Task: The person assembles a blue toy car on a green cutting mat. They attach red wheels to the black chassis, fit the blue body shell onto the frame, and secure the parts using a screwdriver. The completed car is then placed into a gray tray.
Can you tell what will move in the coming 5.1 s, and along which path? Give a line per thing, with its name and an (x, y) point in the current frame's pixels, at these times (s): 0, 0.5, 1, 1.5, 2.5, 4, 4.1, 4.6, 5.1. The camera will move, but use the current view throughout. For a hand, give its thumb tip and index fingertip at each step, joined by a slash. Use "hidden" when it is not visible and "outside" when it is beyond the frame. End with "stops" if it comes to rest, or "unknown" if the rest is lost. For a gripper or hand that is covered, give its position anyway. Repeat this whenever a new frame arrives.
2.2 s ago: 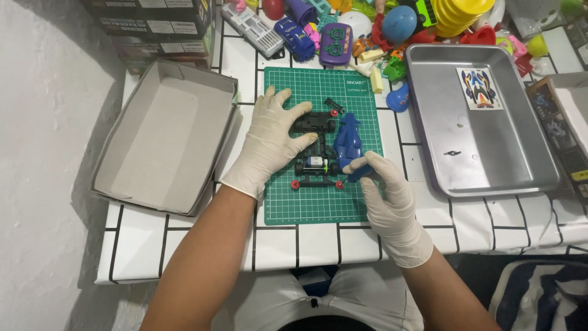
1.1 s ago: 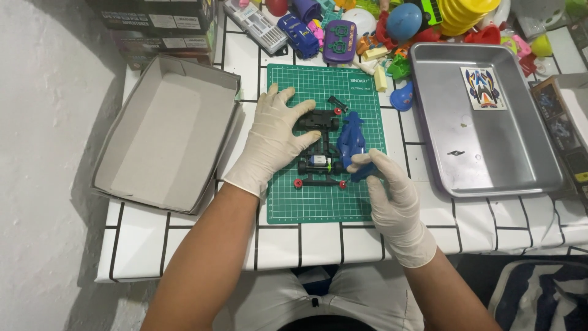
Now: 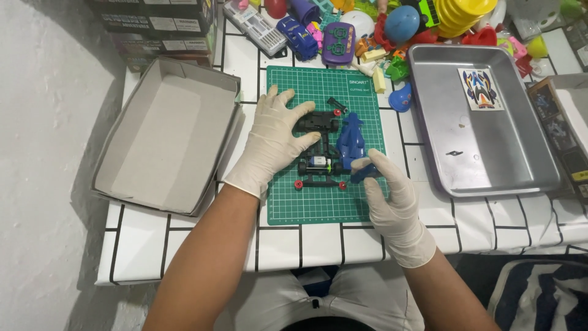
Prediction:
blue-handled screwdriver: (364, 173) (362, 173) (480, 137) (464, 155) (472, 160) stops
black plastic retaining bar: (336, 105) (336, 105) (336, 105) (336, 105) (335, 104) (322, 138) (322, 138) (327, 139) (330, 138)
left hand: (320, 135)/(313, 107) (320, 135)/(313, 106) (318, 136)/(313, 107) (317, 136)/(312, 106) (313, 135)/(306, 98) (316, 142)/(315, 118) stops
right hand: (364, 178)/(371, 151) (356, 178)/(368, 146) (479, 148)/(475, 119) (467, 160)/(473, 137) (346, 112)/(345, 106) (330, 142)/(323, 137) (332, 141)/(324, 137) (339, 143)/(328, 138) (340, 141)/(330, 134)

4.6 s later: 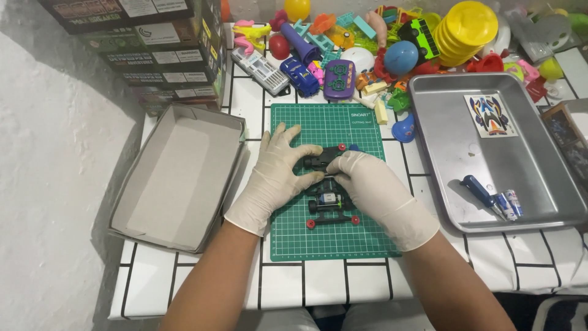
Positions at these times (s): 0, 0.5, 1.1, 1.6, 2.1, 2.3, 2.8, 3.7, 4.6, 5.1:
black toy car chassis with red rollers: (328, 184) (329, 184) (329, 184) (328, 184) (328, 185) (328, 184) (327, 191) (326, 232) (327, 180) (329, 174)
blue toy car body shell: (354, 183) (354, 183) (354, 183) (354, 183) (354, 183) (354, 183) (354, 183) (366, 176) (372, 164) (375, 146)
left hand: (324, 177)/(320, 152) (327, 177)/(319, 154) (319, 169)/(320, 154) (317, 168)/(320, 153) (317, 169)/(320, 154) (322, 170)/(320, 153) (354, 184)/(366, 181) (397, 257)/(420, 246) (324, 167)/(309, 177) (327, 165)/(315, 169)
right hand: (341, 178)/(330, 172) (340, 177)/(331, 169) (343, 174)/(333, 170) (329, 178)/(326, 174) (330, 179)/(326, 176) (352, 167)/(341, 158) (358, 208)/(356, 158) (363, 207)/(361, 153) (381, 186)/(367, 150) (382, 167)/(380, 129)

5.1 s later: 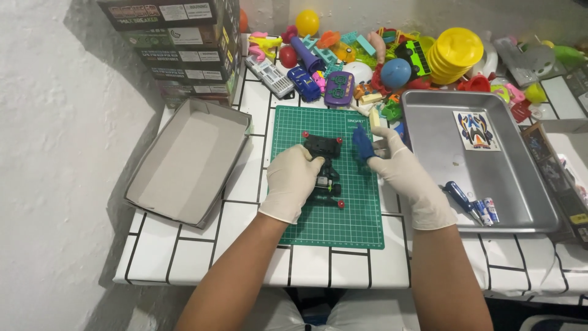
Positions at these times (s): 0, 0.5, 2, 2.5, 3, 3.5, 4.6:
black toy car chassis with red rollers: (322, 169) (319, 160) (302, 149) (303, 150) (303, 150) (307, 153) (303, 147)
blue toy car body shell: (363, 144) (370, 119) (306, 136) (302, 136) (301, 136) (304, 138) (301, 129)
left hand: (321, 160)/(310, 163) (330, 148)/(325, 146) (297, 132)/(306, 125) (302, 132)/(313, 118) (301, 132)/(314, 118) (309, 140)/(314, 123) (312, 140)/(309, 129)
right hand: (369, 165)/(371, 132) (368, 144)/(381, 105) (330, 180)/(321, 130) (325, 178)/(314, 130) (323, 178)/(313, 131) (319, 181)/(311, 128) (315, 166)/(311, 140)

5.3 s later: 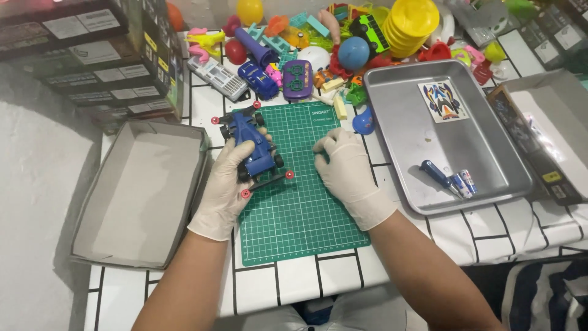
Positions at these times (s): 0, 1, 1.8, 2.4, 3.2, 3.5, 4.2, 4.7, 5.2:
black toy car chassis with red rollers: (252, 151) (267, 154) (258, 151) (253, 148) (252, 147) (252, 148) (251, 146) (259, 152) (262, 154)
blue toy car body shell: (252, 145) (268, 150) (257, 146) (251, 143) (250, 142) (251, 142) (250, 142) (258, 148) (264, 150)
small black body catch: hidden (419, 163) (337, 151) (292, 174) (288, 180) (282, 190) (274, 185) (273, 184) (271, 180)
left hand: (255, 144)/(252, 129) (266, 146)/(275, 134) (253, 142)/(258, 129) (247, 135)/(252, 124) (244, 133)/(249, 124) (245, 134)/(248, 126) (239, 135)/(248, 126) (245, 140)/(259, 130) (251, 140)/(270, 133)
right hand: (321, 156)/(317, 152) (425, 176)/(420, 168) (339, 143)/(336, 134) (287, 185)/(287, 161) (288, 188)/(292, 175) (284, 197)/(284, 187) (284, 187)/(283, 184) (280, 177)/(281, 178) (279, 169)/(279, 173)

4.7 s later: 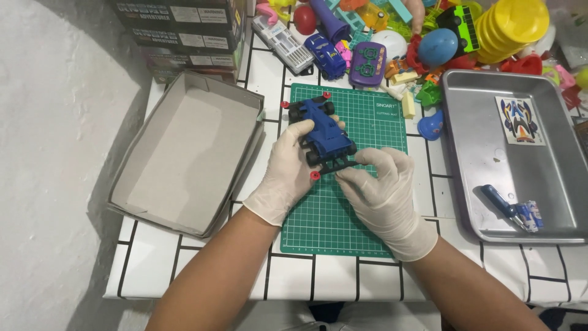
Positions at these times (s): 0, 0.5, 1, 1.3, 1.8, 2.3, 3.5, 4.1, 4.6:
left hand: (314, 119)/(327, 112) (320, 121)/(338, 118) (318, 119)/(336, 119) (318, 119)/(336, 118) (316, 119)/(333, 117) (324, 119)/(331, 119) (322, 121)/(324, 122) (321, 123)/(328, 119) (324, 124)/(330, 115)
right hand: (343, 168)/(345, 169) (346, 159)/(346, 164) (346, 156)/(345, 158) (348, 154)/(345, 153) (352, 150)/(348, 146) (357, 151)/(352, 145) (333, 164)/(348, 148) (335, 160)/(348, 153) (351, 179)/(368, 146)

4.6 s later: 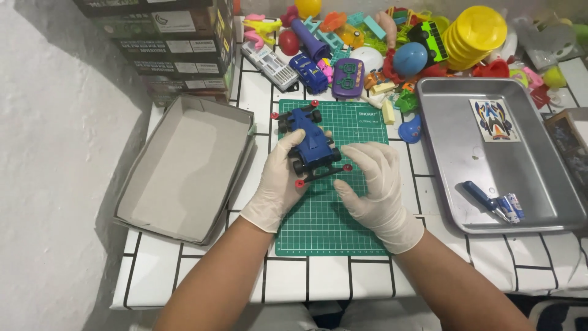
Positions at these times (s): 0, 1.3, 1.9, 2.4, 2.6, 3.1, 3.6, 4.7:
black toy car chassis with red rollers: (310, 146) (337, 166) (342, 168) stops
blue toy car body shell: (311, 140) (339, 160) (345, 164) stops
gray cardboard box tray: (187, 169) (187, 169) (199, 171) (224, 176) stops
left hand: (304, 130)/(310, 123) (322, 150)/(312, 142) (253, 189)/(245, 170) (295, 183)/(273, 158) (350, 197)/(329, 157) (342, 189)/(336, 155) (340, 187)/(339, 154) (335, 204)/(322, 147)
right hand: (331, 178)/(344, 148) (350, 203)/(356, 157) (351, 209)/(357, 164) (351, 212)/(359, 162) (348, 205)/(359, 155) (351, 199)/(357, 161) (350, 197)/(358, 162) (350, 209)/(357, 164)

